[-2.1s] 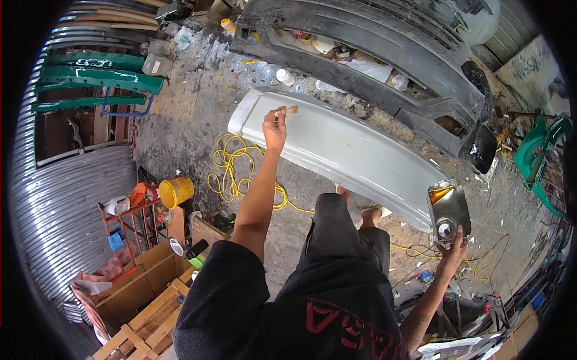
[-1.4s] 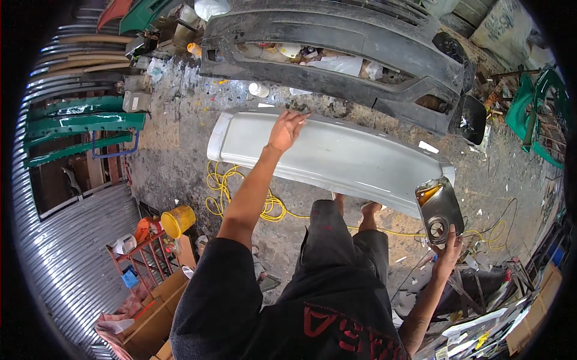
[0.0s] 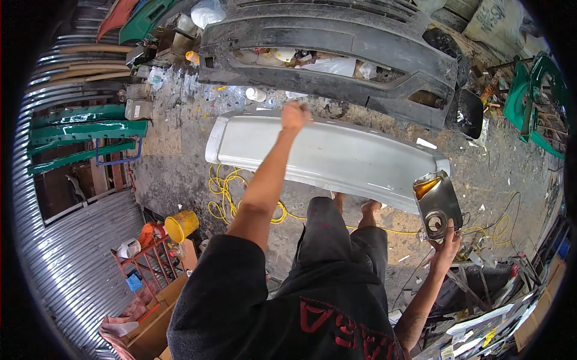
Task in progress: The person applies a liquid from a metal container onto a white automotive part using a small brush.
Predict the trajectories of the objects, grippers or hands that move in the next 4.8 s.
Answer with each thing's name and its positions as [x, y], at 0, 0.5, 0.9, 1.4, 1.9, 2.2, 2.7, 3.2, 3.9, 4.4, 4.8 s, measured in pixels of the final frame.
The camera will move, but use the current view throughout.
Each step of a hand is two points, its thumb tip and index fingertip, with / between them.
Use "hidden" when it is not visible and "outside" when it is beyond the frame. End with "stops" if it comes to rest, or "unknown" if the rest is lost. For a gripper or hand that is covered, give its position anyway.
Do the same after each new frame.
small paintbrush with orange bristles: [306, 110] [306, 126] [280, 113] [306, 119] [324, 129] [316, 132] [279, 123] [277, 126] [271, 131] [342, 141] [240, 126]
cut-open metal can: [437, 205] [426, 195] [422, 192] [410, 181] [354, 145] [349, 146] [387, 171] [419, 190] [430, 196] [434, 198] [431, 194]
left hand: [310, 109]/[307, 112] [304, 116]/[300, 117] [282, 113]/[279, 115] [306, 123]/[305, 124] [321, 125]/[325, 123] [309, 128]/[313, 128] [280, 122]/[279, 126] [273, 120]/[275, 124] [258, 127]/[261, 126] [340, 143]/[339, 145] [237, 123]/[238, 124]
right hand: [452, 223]/[451, 220] [443, 212]/[442, 210] [439, 208]/[443, 204] [428, 195]/[430, 190] [364, 148]/[379, 150] [353, 147]/[368, 146] [399, 180]/[408, 178] [434, 202]/[439, 200] [445, 210]/[446, 207] [448, 211]/[452, 210] [447, 206]/[450, 206]

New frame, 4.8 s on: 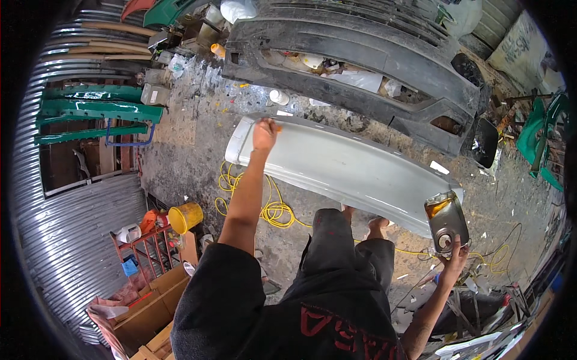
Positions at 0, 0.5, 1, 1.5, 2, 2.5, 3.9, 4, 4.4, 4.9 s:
small paintbrush with orange bristles: [274, 126] [327, 135] [326, 134] [312, 138] [447, 210] [380, 159] [392, 175] [374, 167] [414, 188] [374, 171]
cut-open metal can: [447, 224] [446, 219] [446, 221] [451, 228] [460, 219] [457, 211] [471, 172] [469, 173] [468, 172] [462, 175]
left hand: [272, 123]/[273, 124] [326, 128]/[324, 131] [327, 136]/[327, 136] [306, 134]/[310, 135] [446, 210]/[448, 207] [375, 155]/[376, 156] [384, 180]/[389, 172] [365, 169]/[368, 164] [415, 197]/[417, 192] [375, 181]/[376, 171]
right hand: [460, 238]/[461, 238] [459, 232]/[460, 231] [458, 239]/[459, 236] [462, 245]/[465, 243] [463, 226]/[471, 220] [467, 222]/[469, 220] [485, 176]/[487, 167] [484, 176]/[485, 167] [484, 175]/[484, 164] [477, 177]/[478, 165]

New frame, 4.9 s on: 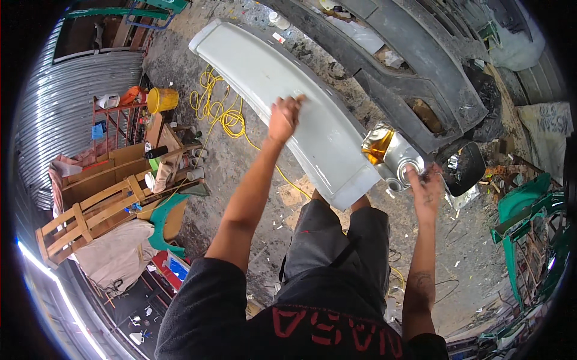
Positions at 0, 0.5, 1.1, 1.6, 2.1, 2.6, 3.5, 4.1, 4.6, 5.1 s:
small paintbrush with orange bristles: [298, 100] [303, 118] [342, 144] [295, 111] [307, 120] [305, 127] [324, 167] [343, 171] [298, 128] [301, 124]
cut-open metal can: [393, 156] [382, 153] [370, 154] [401, 158] [402, 162] [399, 168] [382, 168] [376, 180] [397, 183] [412, 183]
left hand: [295, 110]/[301, 101] [292, 117]/[298, 113] [334, 143]/[340, 141] [293, 114]/[296, 113] [298, 116]/[304, 115] [305, 141]/[311, 132] [318, 180]/[326, 171] [335, 171]/[341, 167] [297, 136]/[301, 134] [295, 123]/[300, 119]
right hand: [409, 168]/[423, 161] [398, 162]/[416, 155] [374, 158]/[399, 150] [414, 170]/[432, 162] [417, 176]/[437, 168] [411, 184]/[427, 181] [393, 180]/[415, 173] [376, 187]/[399, 178] [410, 198]/[421, 193] [427, 201]/[441, 194]

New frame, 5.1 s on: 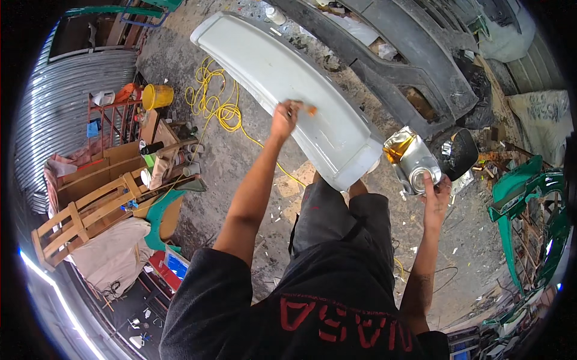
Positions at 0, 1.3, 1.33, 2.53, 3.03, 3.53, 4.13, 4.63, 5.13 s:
small paintbrush with orange bristles: [304, 108] [318, 133] [317, 128] [329, 173] [349, 181] [331, 153] [323, 148] [321, 136] [332, 156]
cut-open metal can: [412, 160] [406, 154] [407, 155] [389, 191] [372, 192] [380, 190] [380, 198] [387, 194] [405, 164]
left hand: [298, 106]/[302, 103] [315, 136]/[318, 135] [312, 129]/[315, 127] [319, 174]/[324, 171] [349, 180]/[355, 179] [324, 148]/[326, 147] [313, 145]/[318, 144] [316, 136]/[322, 136] [332, 154]/[334, 153]
right hand: [428, 175]/[439, 170] [424, 168]/[435, 164] [424, 168]/[435, 164] [401, 205]/[410, 207] [372, 204]/[388, 206] [386, 206]/[397, 210] [391, 212]/[400, 218] [395, 211]/[407, 214] [418, 177]/[431, 177]

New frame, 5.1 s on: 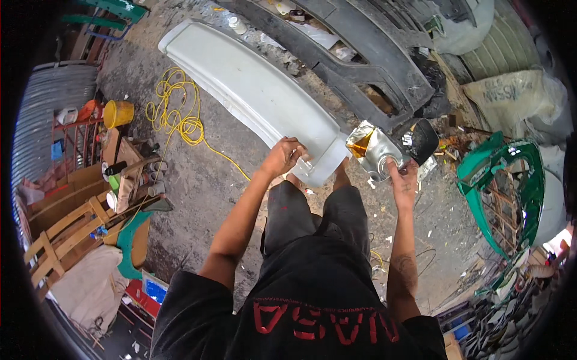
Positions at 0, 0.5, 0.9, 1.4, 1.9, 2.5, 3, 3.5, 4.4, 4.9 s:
small paintbrush with orange bristles: [304, 154] [329, 130] [325, 126] [330, 132] [324, 124] [349, 119] [304, 128] [313, 139] [319, 134] [307, 145]
cut-open metal can: [375, 151] [384, 133] [382, 129] [381, 123] [378, 125] [368, 123] [362, 118] [376, 114] [373, 120] [371, 118]
left hand: [304, 152]/[305, 151] [332, 123]/[331, 122] [319, 116]/[322, 118] [328, 142]/[332, 134] [324, 131]/[325, 125] [346, 124]/[351, 115] [299, 127]/[299, 126] [309, 138]/[311, 137] [318, 142]/[321, 138] [306, 152]/[308, 149]
right hand: [390, 160]/[400, 160] [400, 141]/[410, 137] [398, 132]/[407, 128] [393, 126]/[403, 122] [392, 127]/[400, 121] [371, 121]/[388, 111] [369, 119]/[386, 107] [386, 115]/[398, 109] [384, 121]/[396, 114] [383, 119]/[393, 113]

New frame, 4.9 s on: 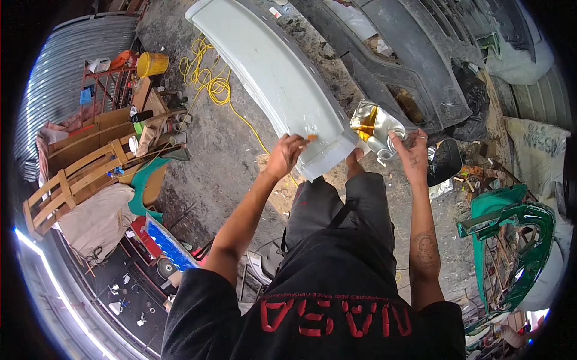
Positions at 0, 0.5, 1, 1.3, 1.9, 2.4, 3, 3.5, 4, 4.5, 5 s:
small paintbrush with orange bristles: [307, 139] [295, 111] [269, 76] [299, 147] [313, 146] [325, 125] [326, 117] [332, 134] [321, 106] [302, 76] [309, 84]
cut-open metal can: [380, 129] [373, 129] [371, 128] [366, 120] [371, 120] [390, 125] [394, 120] [389, 115] [387, 119] [385, 118] [379, 120]
left hand: [304, 146]/[307, 143] [293, 119]/[300, 115] [266, 81]/[271, 78] [290, 146]/[298, 144] [310, 152]/[317, 147] [319, 116]/[318, 118] [321, 112]/[321, 114] [330, 133]/[333, 133] [321, 109]/[326, 106] [297, 77]/[302, 75] [301, 82]/[306, 81]
right hand: [391, 135]/[408, 129] [385, 136]/[404, 133] [382, 140]/[397, 141] [378, 133]/[393, 134] [382, 131]/[399, 132] [401, 134]/[416, 133] [407, 127]/[420, 126] [407, 121]/[422, 116] [400, 126]/[416, 122] [395, 123]/[411, 118] [389, 125]/[407, 118]

